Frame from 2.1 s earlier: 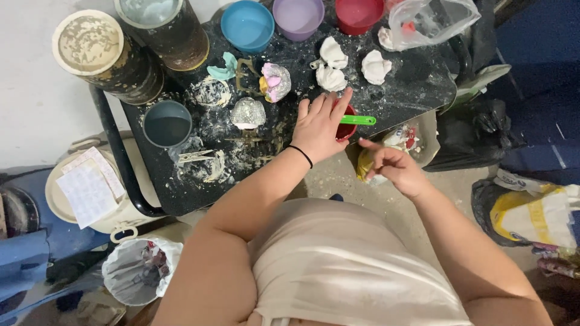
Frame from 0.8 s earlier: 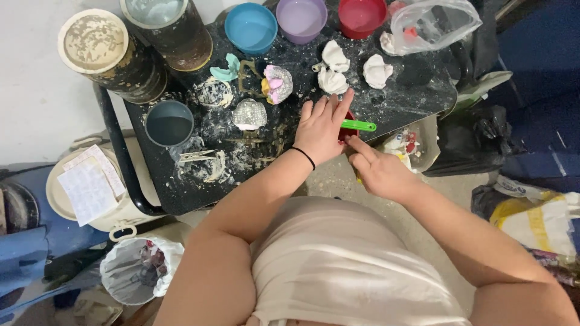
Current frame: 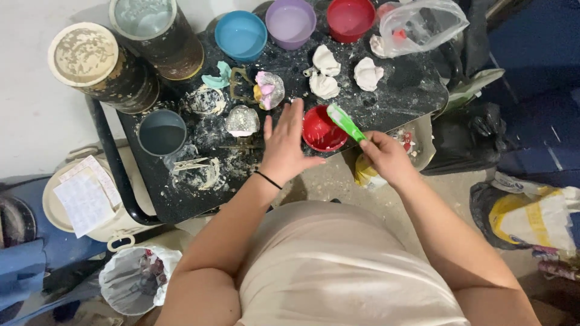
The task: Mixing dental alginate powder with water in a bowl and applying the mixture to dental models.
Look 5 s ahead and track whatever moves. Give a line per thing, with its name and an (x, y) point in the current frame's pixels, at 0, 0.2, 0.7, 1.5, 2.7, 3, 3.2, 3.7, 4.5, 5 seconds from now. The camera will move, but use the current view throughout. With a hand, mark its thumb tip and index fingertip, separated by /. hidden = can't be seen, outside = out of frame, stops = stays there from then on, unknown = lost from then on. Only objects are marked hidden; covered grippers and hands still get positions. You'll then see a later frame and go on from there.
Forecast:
red mixing bowl: (324, 128) (324, 128) (336, 129) (338, 132) (381, 126) (417, 115) (456, 126) (553, 117) (564, 61) (568, 42)
green spatula: (347, 124) (344, 137) (359, 152) (367, 145) (382, 121) (411, 145) (434, 124) (488, 121) (504, 89) (497, 86)
left hand: (323, 161)/(301, 100) (340, 158)/(331, 96) (340, 144)/(338, 95) (343, 143)/(339, 93) (346, 105)/(368, 98) (379, 93)/(400, 95) (430, 107)/(432, 105) (475, 105)/(490, 91) (501, 72)/(511, 63) (506, 63)/(514, 54)
right hand: (361, 143)/(358, 144) (359, 155)/(353, 138) (394, 175)/(376, 158) (383, 152)/(386, 156) (387, 136)/(389, 125) (434, 154)/(430, 146) (450, 125)/(448, 124) (502, 147)/(499, 144) (508, 120)/(503, 116) (510, 116)/(508, 111)

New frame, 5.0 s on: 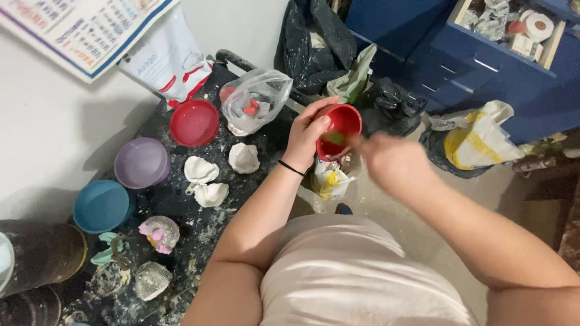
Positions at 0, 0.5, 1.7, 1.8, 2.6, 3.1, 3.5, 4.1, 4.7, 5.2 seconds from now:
red mixing bowl: (337, 132) (369, 106) (353, 100) (360, 104) (331, 100) (335, 108) (358, 119) (357, 110) (353, 114) (330, 124)
green spatula: (338, 139) (388, 100) (394, 106) (389, 98) (368, 132) (370, 126) (378, 109) (374, 113) (368, 121) (387, 119)
left hand: (331, 118)/(336, 100) (372, 101)/(369, 79) (360, 95)/(349, 77) (368, 101)/(359, 79) (310, 95)/(309, 85) (316, 97)/(315, 90) (366, 119)/(356, 93) (337, 97)/(340, 95) (365, 116)/(353, 93) (313, 123)/(304, 107)
right hand: (365, 155)/(362, 150) (400, 114)/(396, 96) (416, 121)/(408, 103) (411, 113)/(402, 95) (383, 141)/(379, 133) (379, 139)/(376, 127) (390, 122)/(385, 106) (392, 129)/(386, 113) (380, 139)/(375, 119) (393, 141)/(386, 130)

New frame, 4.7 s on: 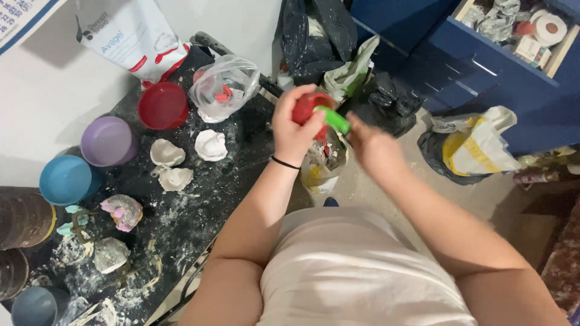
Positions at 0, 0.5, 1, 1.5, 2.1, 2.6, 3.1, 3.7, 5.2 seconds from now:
red mixing bowl: (313, 112) (286, 119) (276, 146) (310, 125) (313, 136) (262, 197) (168, 265) (102, 290) (102, 290)
green spatula: (334, 120) (347, 113) (327, 110) (356, 116) (373, 114) (281, 210) outside outside outside
metal tray with white alginate impression: (111, 254) (111, 254) (111, 254) (111, 254) (111, 254) (111, 254) (111, 254) (111, 254) (57, 311)
green and yellow dental model on articulator: hidden (130, 274) (130, 274) (130, 274) (130, 274) (130, 274) (130, 274) (130, 274) (66, 309)
left hand: (328, 115)/(315, 89) (268, 118)/(265, 101) (259, 143)/(259, 135) (312, 118)/(297, 106) (307, 130)/(291, 119) (251, 194)/(242, 179) (186, 259)/(177, 241) (128, 286)/(129, 274) outside/(15, 309)
right hand: (349, 139)/(345, 118) (360, 143)/(355, 131) (353, 128)/(347, 119) (367, 122)/(358, 113) (369, 120)/(362, 112) (298, 162)/(293, 165) (212, 221)/(188, 214) (222, 206)/(232, 207) (102, 313)/(105, 283)

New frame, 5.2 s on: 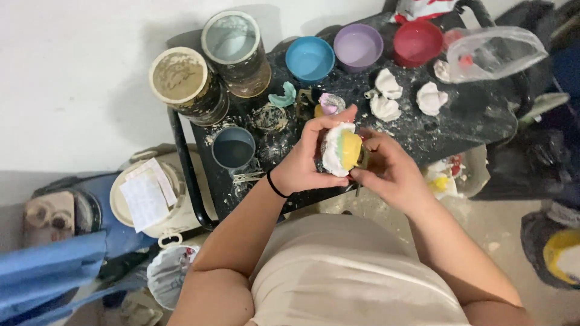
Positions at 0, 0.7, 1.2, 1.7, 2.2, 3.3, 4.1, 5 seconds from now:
metal tray with white alginate impression: (333, 149) (348, 155) (347, 161) (351, 161) (357, 160) (352, 169) (353, 171) (348, 162)
green and yellow dental model on articulator: (351, 151) (361, 162) (360, 168) (364, 168) (370, 167) (363, 175) (358, 179) (361, 169)
left hand: (352, 182)/(339, 125) (359, 183)/(355, 119) (350, 184)/(355, 134) (353, 186)/(361, 135) (355, 184)/(358, 138) (344, 173)/(348, 147) (353, 159)/(356, 159) (350, 194)/(365, 132)
right hand: (351, 174)/(363, 152) (371, 181)/(385, 166) (367, 189)/(379, 175) (371, 189)/(378, 175) (380, 189)/(390, 174) (381, 192)/(388, 178) (380, 190)/(384, 176) (382, 187)/(387, 169)

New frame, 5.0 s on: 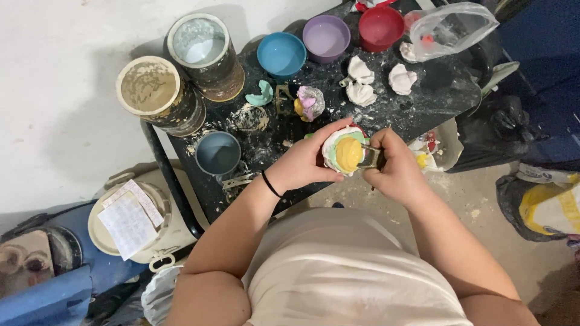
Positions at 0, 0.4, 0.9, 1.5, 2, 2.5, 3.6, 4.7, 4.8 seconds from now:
metal tray with white alginate impression: (339, 149) (340, 152) (342, 149) (340, 143) (343, 149) (340, 154) (309, 164) (309, 156) (322, 154)
left hand: (346, 180)/(352, 117) (342, 178)/(352, 120) (347, 179)/(352, 119) (352, 170)/(342, 115) (356, 179)/(346, 123) (327, 133)/(352, 138) (255, 133)/(323, 134) (282, 148)/(315, 131) (317, 152)/(327, 127)
right hand: (374, 169)/(377, 151) (373, 171)/(376, 152) (373, 172)/(379, 153) (366, 169)/(372, 153) (367, 170)/(376, 154) (370, 174)/(377, 160) (338, 167)/(328, 164) (332, 159)/(326, 151) (355, 147)/(348, 143)

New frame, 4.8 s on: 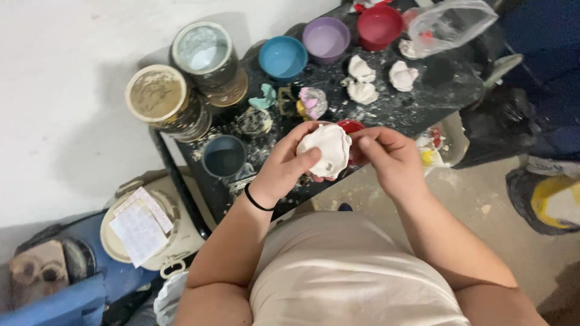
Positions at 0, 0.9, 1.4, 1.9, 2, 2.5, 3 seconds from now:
metal tray with white alginate impression: (324, 150) (398, 146) (399, 114) (397, 106) stops
left hand: (320, 149)/(329, 125) (399, 169)/(382, 133) (379, 174)/(377, 139) (342, 179)/(342, 162) (329, 174)/(331, 160) (277, 175)/(281, 166) (277, 187)/(281, 181)
right hand: (357, 143)/(351, 140) (407, 133)/(402, 129) (397, 107)/(398, 107) (400, 93)/(401, 87) (409, 89)/(411, 84) (424, 83)/(425, 83) (396, 35)/(402, 20)

